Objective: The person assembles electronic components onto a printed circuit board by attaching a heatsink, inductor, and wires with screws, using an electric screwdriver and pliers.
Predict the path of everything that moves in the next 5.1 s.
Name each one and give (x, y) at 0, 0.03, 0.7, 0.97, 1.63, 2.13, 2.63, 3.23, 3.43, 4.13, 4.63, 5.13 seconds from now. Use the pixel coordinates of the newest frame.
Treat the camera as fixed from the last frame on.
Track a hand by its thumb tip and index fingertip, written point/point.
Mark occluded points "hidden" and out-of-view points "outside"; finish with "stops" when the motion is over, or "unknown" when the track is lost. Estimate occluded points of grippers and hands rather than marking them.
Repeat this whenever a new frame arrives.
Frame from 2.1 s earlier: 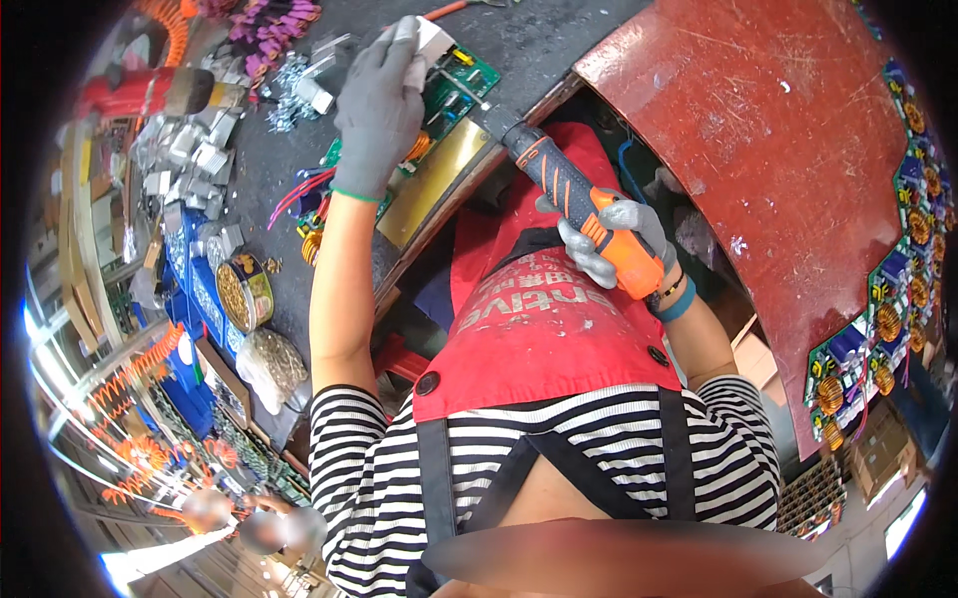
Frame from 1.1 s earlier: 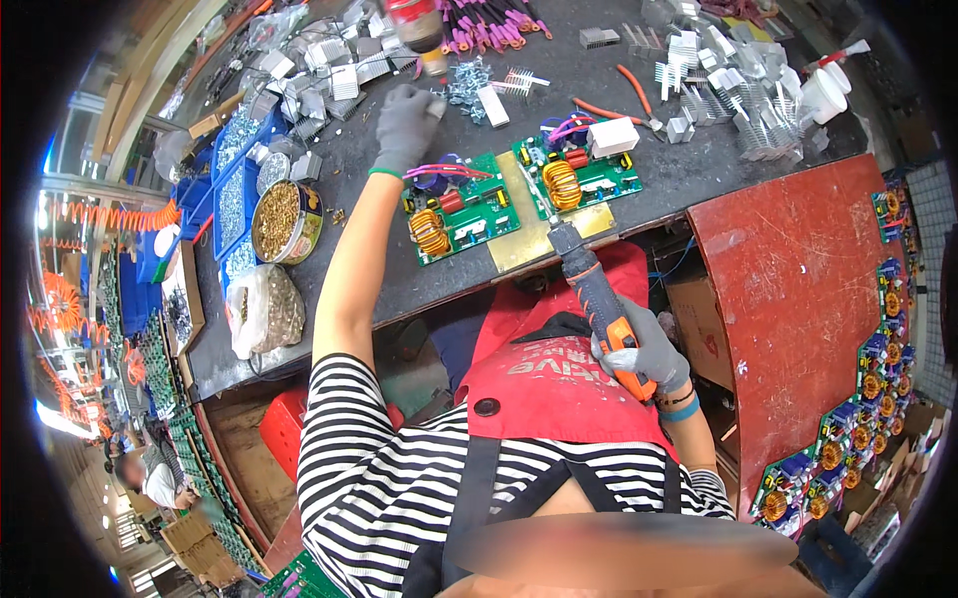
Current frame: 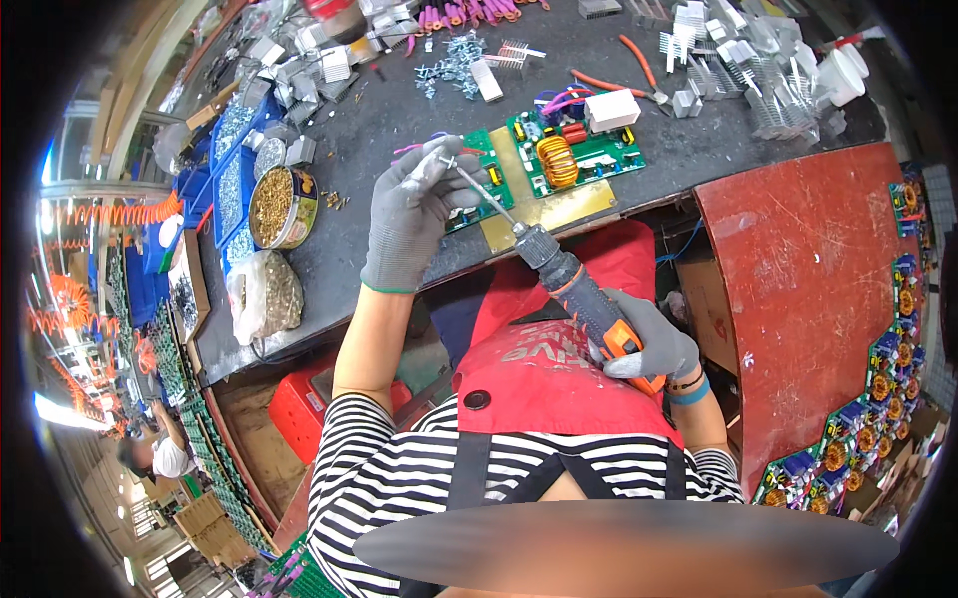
orange and grey electric screwdriver: (587, 303) (589, 304) (606, 301) (606, 304) (618, 316) (615, 295) (614, 277) (623, 281) (612, 278) (691, 295) (692, 304) (678, 308)
finned aluminium heatsink: hidden hidden hidden hidden hidden hidden (335, 70) (294, 93) (295, 142) (551, 123) (596, 155) (592, 155)
small screw with metal clip: (448, 161) (451, 161) (502, 156) (500, 159) (484, 182) (515, 152) (526, 131) (532, 125) (520, 129) (661, 95) (674, 113) (660, 125)
left hand: (436, 156)/(456, 141) (439, 156)/(460, 141) (484, 164)/(500, 145) (471, 163)/(481, 139) (470, 177)/(500, 158) (460, 145)/(481, 132) (343, 71)/(320, 69) (309, 100)/(284, 101) (290, 146)/(291, 135) (528, 160)/(542, 132) (599, 164)/(615, 135) (597, 159)/(607, 126)
right hand: (609, 372)/(581, 310) (611, 373)/(583, 310) (612, 374)/(612, 295) (615, 375)/(616, 298) (647, 388)/(619, 317) (640, 370)/(610, 311) (632, 350)/(606, 289) (638, 352)/(615, 292) (629, 349)/(607, 289) (685, 365)/(674, 297) (691, 371)/(679, 313) (677, 372)/(667, 315)

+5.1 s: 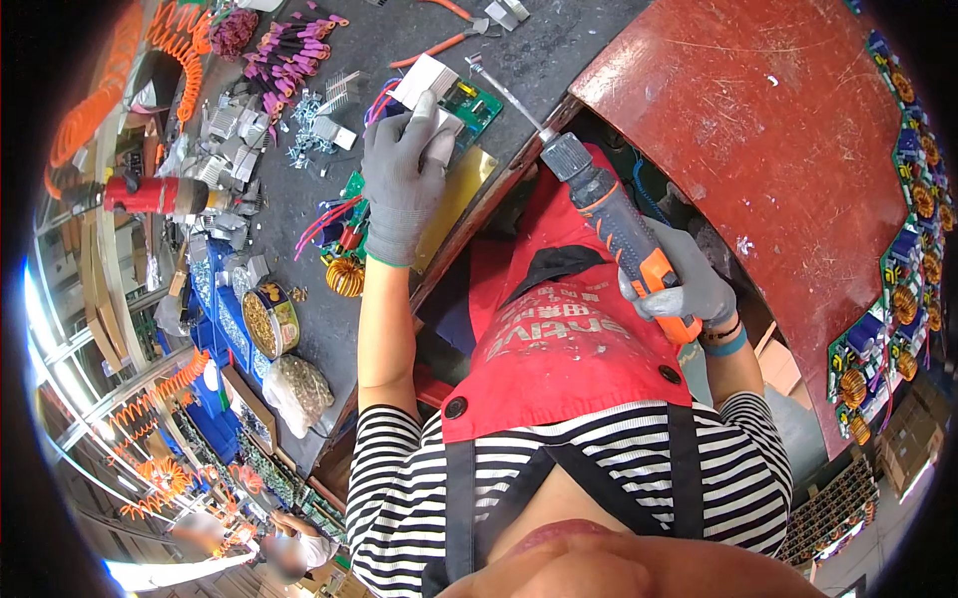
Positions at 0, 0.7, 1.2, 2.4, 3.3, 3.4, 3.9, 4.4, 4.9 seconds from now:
orange and grey electric screwdriver: (620, 232) (620, 232) (620, 230) (586, 259) (575, 261) stops
small screw with metal clip: (474, 61) (483, 66) (485, 66) (453, 141) (456, 141) (455, 141) (452, 141) (453, 140) hidden
right hand: (645, 308)/(617, 243) (650, 311)/(618, 250) (650, 308)/(616, 249) (623, 297)/(575, 270) (601, 318)/(575, 278) (598, 319)/(577, 269) (609, 308)/(589, 249) (618, 306)/(564, 277) (605, 320)/(566, 268)

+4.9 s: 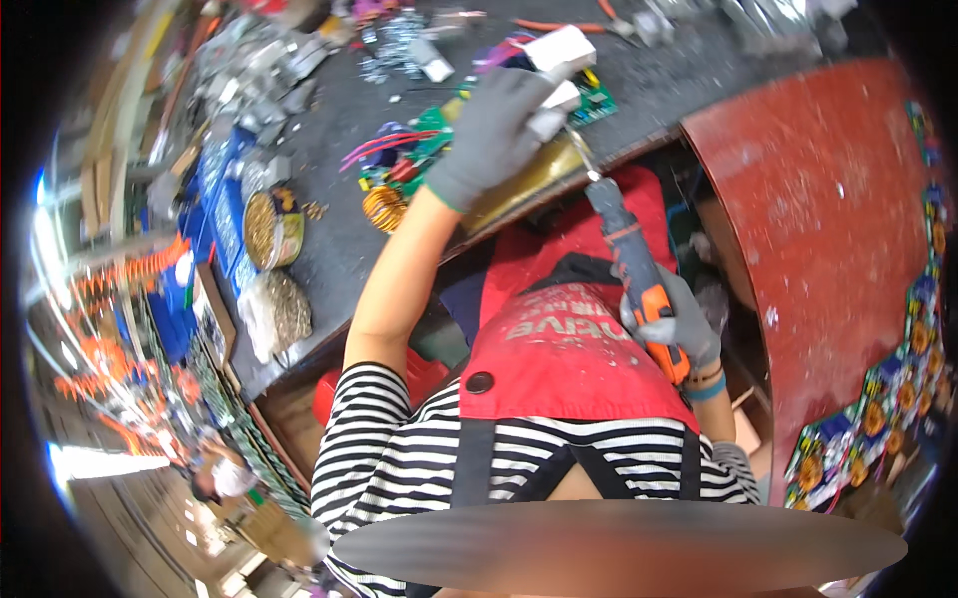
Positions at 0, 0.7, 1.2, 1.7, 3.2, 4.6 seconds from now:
orange and grey electric screwdriver: (635, 269) (608, 245) (591, 250) (566, 273) (664, 200) (583, 259)
green circuit board with copper coil: (563, 105) (539, 107) stops
finned aluminium heatsink: hidden hidden hidden hidden outside (400, 158)
small screw with metal clip: hidden hidden hidden (386, 167) (626, 34) (490, 71)
left hand: (566, 119)/(578, 73) (320, 175)/(310, 172) (390, 79)/(390, 68) (365, 164)/(388, 147) outside (411, 177)/(387, 134)
right hand: (642, 338)/(615, 277) (616, 324)/(606, 257) (596, 331)/(591, 252) (599, 354)/(566, 268) (642, 269)/(676, 200) (566, 337)/(588, 253)

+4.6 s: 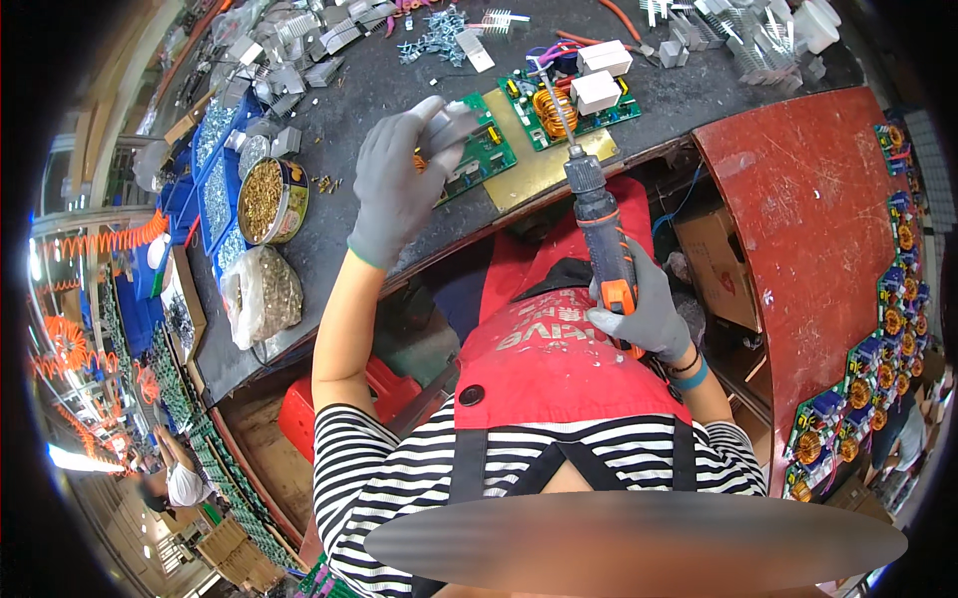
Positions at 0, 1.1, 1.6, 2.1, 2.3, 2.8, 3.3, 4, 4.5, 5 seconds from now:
orange and grey electric screwdriver: (605, 244) (576, 267) (557, 274) (558, 269) (568, 266) (555, 275) (540, 271) (530, 269) (525, 267) (548, 261)
finned aluminium heatsink: (449, 127) (471, 117) stops
small screw with metal clip: (539, 67) (503, 110) (479, 140) (491, 132) (502, 119) (485, 141) (478, 142) stops
left hand: (454, 149)/(444, 101) (471, 132)/(473, 96) (467, 128)/(471, 93) (458, 132)/(472, 92) (468, 130)/(473, 91) (458, 137)/(472, 93) stops
right hand: (590, 317)/(607, 241) (570, 334)/(583, 261) (557, 337)/(566, 282) (555, 339)/(563, 275) (560, 340)/(570, 274) (556, 342)/(557, 287) (539, 326)/(539, 289) (524, 333)/(529, 285) (524, 333)/(545, 273) (556, 318)/(544, 274)

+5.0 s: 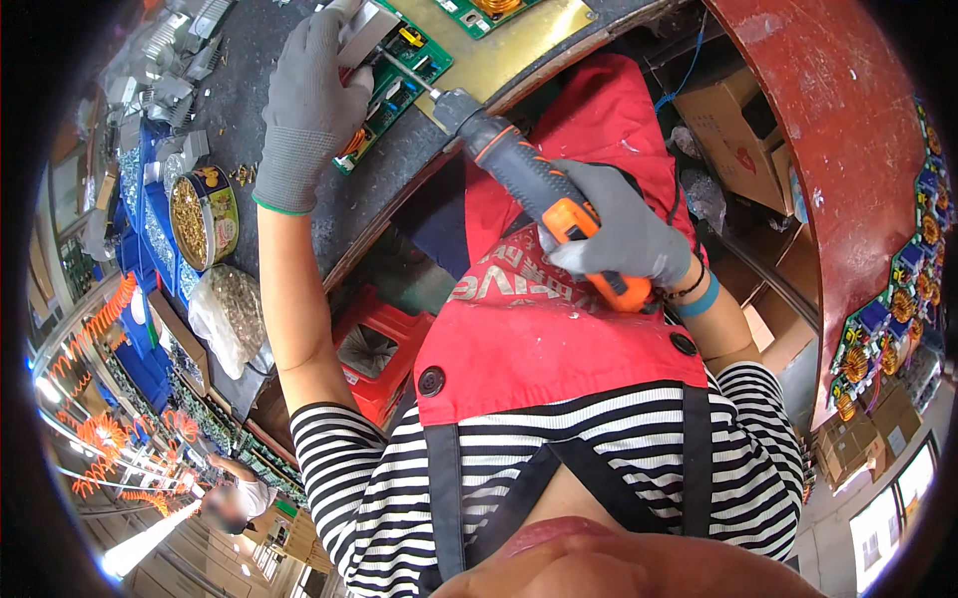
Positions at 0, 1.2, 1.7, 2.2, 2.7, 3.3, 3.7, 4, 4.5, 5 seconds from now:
orange and grey electric screwdriver: (530, 182) (584, 168) (594, 141) (577, 148) (540, 181) (557, 190) (544, 177) (555, 180) (550, 175) (557, 166)
green circuit board with copper coil: (389, 90) (373, 74) stops
finned aluminium heatsink: (368, 33) (347, 17) stops
small screw with metal clip: hidden hidden hidden hidden (284, 112) (290, 122) (300, 112) (305, 123) (312, 94) (330, 61)
left hand: (364, 55)/outside (265, 50)/(253, 36) outside (302, 24)/(296, 17) (244, 137)/(251, 110) (264, 126)/(275, 98) (275, 115)/(282, 96) (275, 127)/(280, 103) (197, 120)/(181, 123) (190, 119)/(185, 118)
right hand: (557, 258)/(528, 198) (620, 233)/(569, 176) (627, 222)/(580, 148) (621, 228)/(560, 153) (613, 266)/(533, 192) (628, 273)/(550, 179) (589, 243)/(549, 137) (621, 265)/(542, 185) (604, 256)/(535, 170) (609, 254)/(549, 162)

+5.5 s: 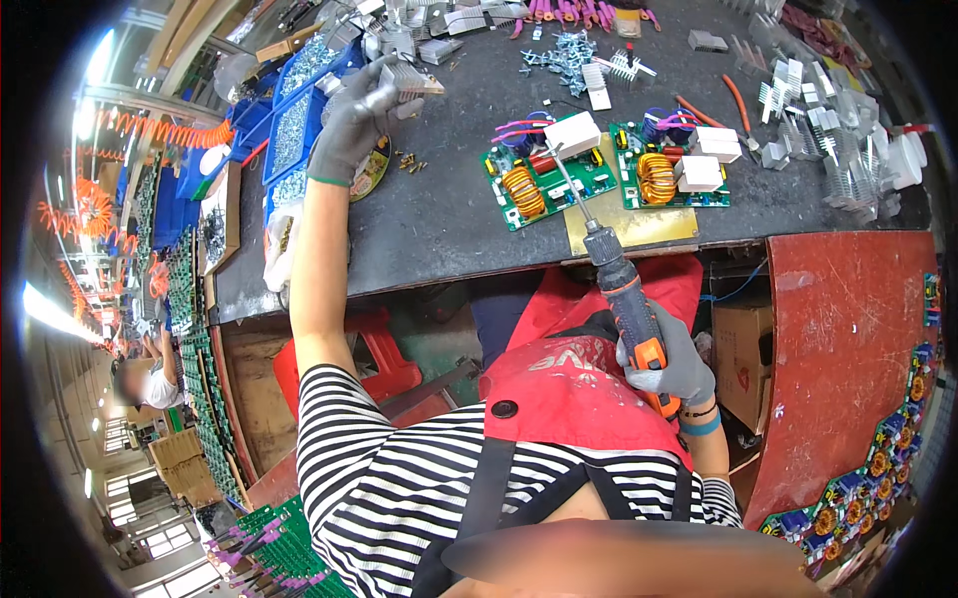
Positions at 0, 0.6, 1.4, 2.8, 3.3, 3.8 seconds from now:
orange and grey electric screwdriver: (630, 311) (633, 320) (668, 323) (659, 328) (654, 334) (632, 342)
finned aluminium heatsink: (410, 84) (452, 169) (564, 192) (554, 175) (548, 173) (556, 171)
small screw with metal clip: (552, 149) (557, 153) (632, 147) (625, 151) (615, 165) (578, 189)
left hand: (385, 75)/(399, 56) (446, 164)/(437, 161) (557, 217)/(562, 193) (546, 195)/(553, 145) (562, 185)/(547, 145) (556, 180)/(557, 146)
right hand: (627, 381)/(620, 309) (628, 387)/(623, 314) (660, 387)/(658, 316) (652, 390)/(649, 326) (651, 396)/(643, 335) (630, 396)/(622, 337)

